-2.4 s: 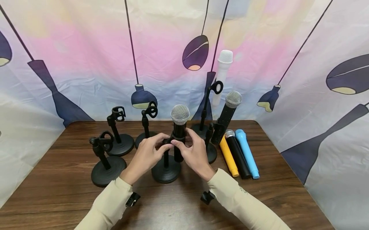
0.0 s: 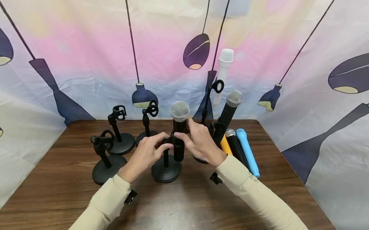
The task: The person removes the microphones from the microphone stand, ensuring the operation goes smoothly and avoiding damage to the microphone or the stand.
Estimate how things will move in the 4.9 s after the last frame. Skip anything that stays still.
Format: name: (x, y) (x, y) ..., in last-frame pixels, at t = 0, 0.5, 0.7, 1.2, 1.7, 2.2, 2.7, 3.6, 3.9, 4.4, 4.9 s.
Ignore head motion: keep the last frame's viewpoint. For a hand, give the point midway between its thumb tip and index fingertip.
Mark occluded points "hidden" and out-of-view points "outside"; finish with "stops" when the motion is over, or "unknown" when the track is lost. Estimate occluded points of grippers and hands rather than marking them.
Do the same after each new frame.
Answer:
glossy black microphone with silver head: (179, 130) (179, 130) (179, 130) (180, 129) (180, 128) (180, 127) (180, 126) (180, 124) stops

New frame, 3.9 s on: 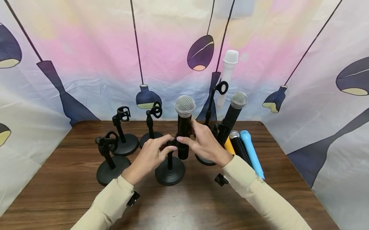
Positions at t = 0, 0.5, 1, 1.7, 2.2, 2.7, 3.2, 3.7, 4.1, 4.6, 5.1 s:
glossy black microphone with silver head: (184, 126) (184, 125) (184, 123) (185, 121) (185, 118) (185, 118) (185, 118) (185, 114) (185, 115) (186, 111) (187, 106)
right hand: (175, 131) (176, 132) (176, 130) (176, 131) (177, 126) (176, 131) (177, 129) (178, 124) (177, 131) (178, 126) (179, 121)

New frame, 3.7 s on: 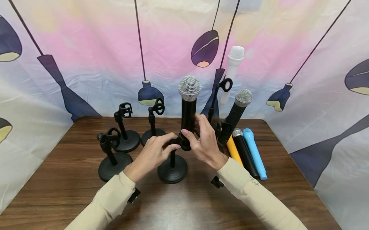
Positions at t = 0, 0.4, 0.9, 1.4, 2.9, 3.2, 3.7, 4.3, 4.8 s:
glossy black microphone with silver head: (188, 112) (189, 112) (189, 109) (190, 104) (190, 101) (190, 101) (191, 98) stops
right hand: (181, 122) (180, 129) (181, 124) (182, 119) (181, 119) (183, 115) (183, 112) (183, 108) (184, 108)

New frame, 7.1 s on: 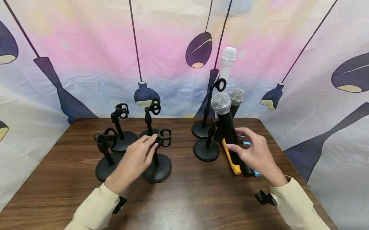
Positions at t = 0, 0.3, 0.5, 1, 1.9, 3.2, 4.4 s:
glossy black microphone with silver head: (228, 128) (239, 138) (246, 140) (259, 144) (263, 151) (261, 153) (270, 154)
black mic stand with cage clip: (156, 158) (151, 158) (149, 157) (144, 157) stops
left hand: (153, 141) (147, 139) (144, 139) (140, 138) (139, 138) (134, 138) (180, 155)
right hand: (226, 139) (236, 146) (244, 148) (256, 149) (261, 152) (261, 148) (220, 119)

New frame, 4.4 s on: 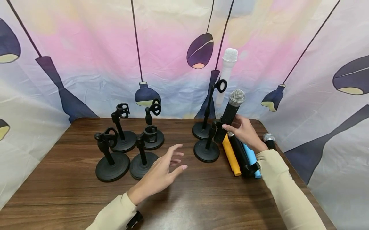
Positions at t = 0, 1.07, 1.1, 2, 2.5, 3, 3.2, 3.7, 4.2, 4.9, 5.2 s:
speckled black microphone with silver head: (228, 116) (216, 120) (216, 120) (199, 129) (197, 130) (197, 128) (198, 128) (199, 125) (200, 124) stops
black mic stand with ring clip: (209, 141) (198, 147) (197, 147) (183, 157) (180, 157) stops
left hand: (181, 156) (182, 150) (182, 150) (186, 137) (183, 140) stops
right hand: (220, 120) (207, 126) (206, 126) (191, 136) (190, 135) (191, 132) stops

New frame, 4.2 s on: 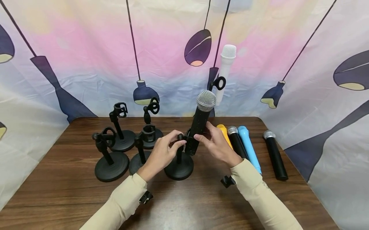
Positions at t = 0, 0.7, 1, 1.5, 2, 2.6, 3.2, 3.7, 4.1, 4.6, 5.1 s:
speckled black microphone with silver head: (199, 122) (201, 121) (201, 121) (203, 119) (214, 113) (219, 127) (221, 142) (222, 149) (223, 152) (224, 154) (224, 155)
black mic stand with ring clip: (179, 157) (179, 157) (179, 157) (179, 157) (178, 157) (178, 157) (179, 157) (179, 157) (179, 152) (178, 143) (178, 136)
left hand: (181, 140) (181, 140) (181, 141) (181, 140) (181, 141) (181, 141) (179, 144) (177, 145) (177, 139) (176, 130) (174, 124)
right hand: (191, 130) (192, 128) (190, 130) (193, 127) (204, 120) (211, 133) (217, 145) (218, 154) (219, 159) stops

